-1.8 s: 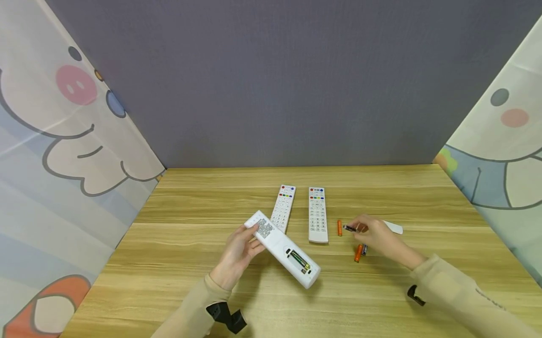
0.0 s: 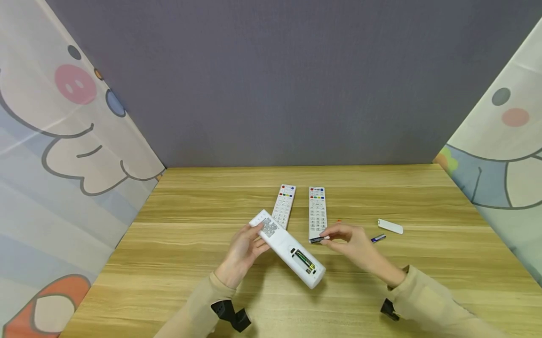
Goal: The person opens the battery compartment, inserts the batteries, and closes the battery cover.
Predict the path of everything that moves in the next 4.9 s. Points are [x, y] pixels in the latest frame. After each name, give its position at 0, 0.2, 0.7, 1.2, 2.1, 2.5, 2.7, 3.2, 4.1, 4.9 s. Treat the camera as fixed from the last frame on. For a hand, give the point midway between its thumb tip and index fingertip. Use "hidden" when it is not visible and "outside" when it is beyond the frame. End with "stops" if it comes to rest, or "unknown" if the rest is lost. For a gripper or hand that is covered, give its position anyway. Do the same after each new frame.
black battery: [318, 239] [315, 241] [310, 249] [307, 255] [306, 260] [304, 259] [303, 261] [302, 264] stops
right hand: [323, 244] [319, 244] [311, 245] [306, 251] [300, 259] [299, 265] [297, 272] [299, 280] stops

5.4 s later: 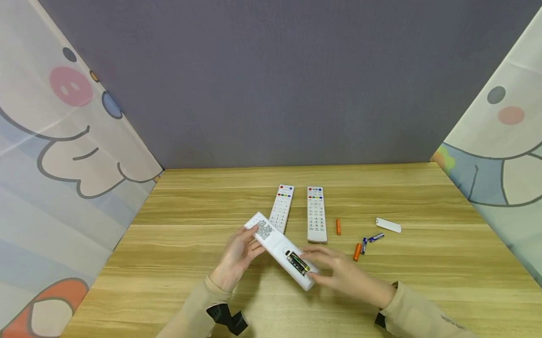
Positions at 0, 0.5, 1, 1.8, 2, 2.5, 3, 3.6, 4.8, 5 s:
white battery cover: [389, 225] [389, 225] [389, 225] [389, 225] [389, 225] [387, 224] [386, 224] [385, 224] [380, 222] [375, 221]
right hand: [305, 273] [330, 255] [355, 240] [379, 224] [381, 223] [382, 224] [384, 225] [383, 226] [378, 223] [373, 223]

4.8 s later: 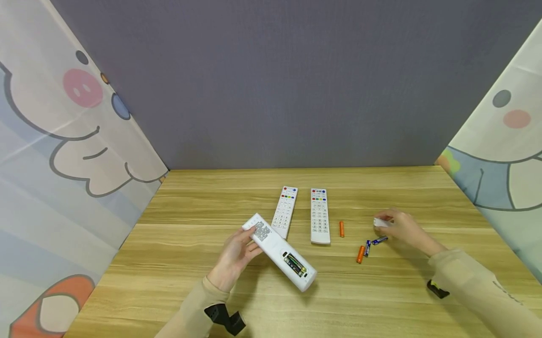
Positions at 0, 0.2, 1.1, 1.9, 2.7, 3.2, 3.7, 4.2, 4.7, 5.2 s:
black battery: [294, 266] [294, 266] [296, 265] [299, 264] [301, 259] [302, 257] [300, 257] [301, 256] [300, 255] hidden
white battery cover: [383, 223] [379, 223] [356, 229] [339, 236] [325, 247] [319, 247] [314, 248] [313, 249] [311, 253] [308, 254]
right hand: [382, 226] [377, 225] [355, 232] [338, 239] [323, 245] [315, 251] [312, 253] [310, 255] [306, 259] [304, 259]

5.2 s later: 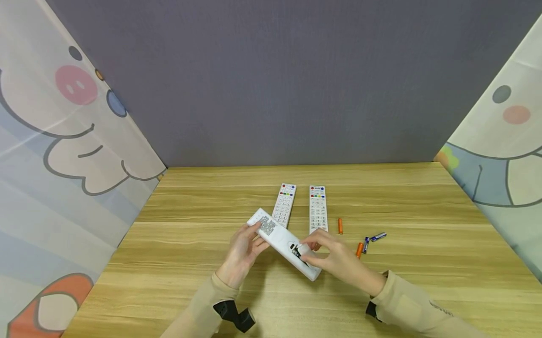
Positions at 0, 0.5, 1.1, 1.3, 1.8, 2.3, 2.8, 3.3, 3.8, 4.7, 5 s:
right hand: [302, 258] [299, 259] [295, 264] [295, 266] [296, 267] [296, 267] [300, 267] stops

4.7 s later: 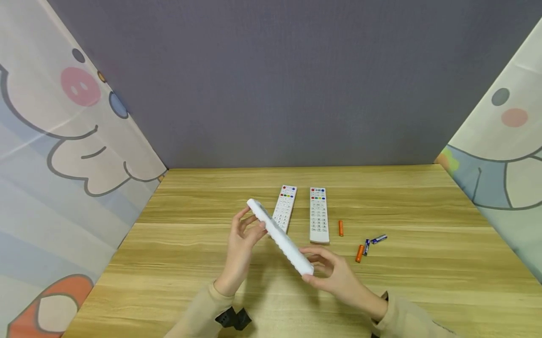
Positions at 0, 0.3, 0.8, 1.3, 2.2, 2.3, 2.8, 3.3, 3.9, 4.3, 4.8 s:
white remote control: [280, 238] [280, 236] [279, 242] [274, 243] [232, 229] [228, 227] [216, 222] [204, 220] [200, 216] [203, 215] [206, 214]
left hand: [254, 219] [257, 219] [261, 219] [256, 220] [226, 209] [223, 208] [219, 205] [213, 204] stops
right hand: [302, 270] [300, 270] [297, 274] [300, 274] [340, 263] [344, 261] [356, 254] [361, 255] [367, 252] stops

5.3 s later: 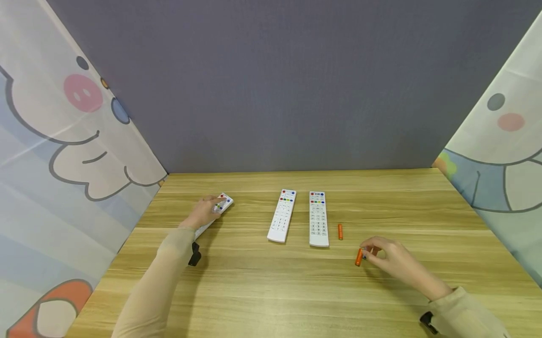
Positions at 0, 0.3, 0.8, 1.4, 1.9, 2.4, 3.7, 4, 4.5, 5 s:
left hand: [218, 209] [219, 209] [219, 211] [223, 207] [232, 204] [254, 203] [290, 213] [291, 214] [291, 215] [288, 209]
right hand: [365, 256] [365, 257] [364, 256] [362, 255] [360, 254] [357, 253] [353, 254] stops

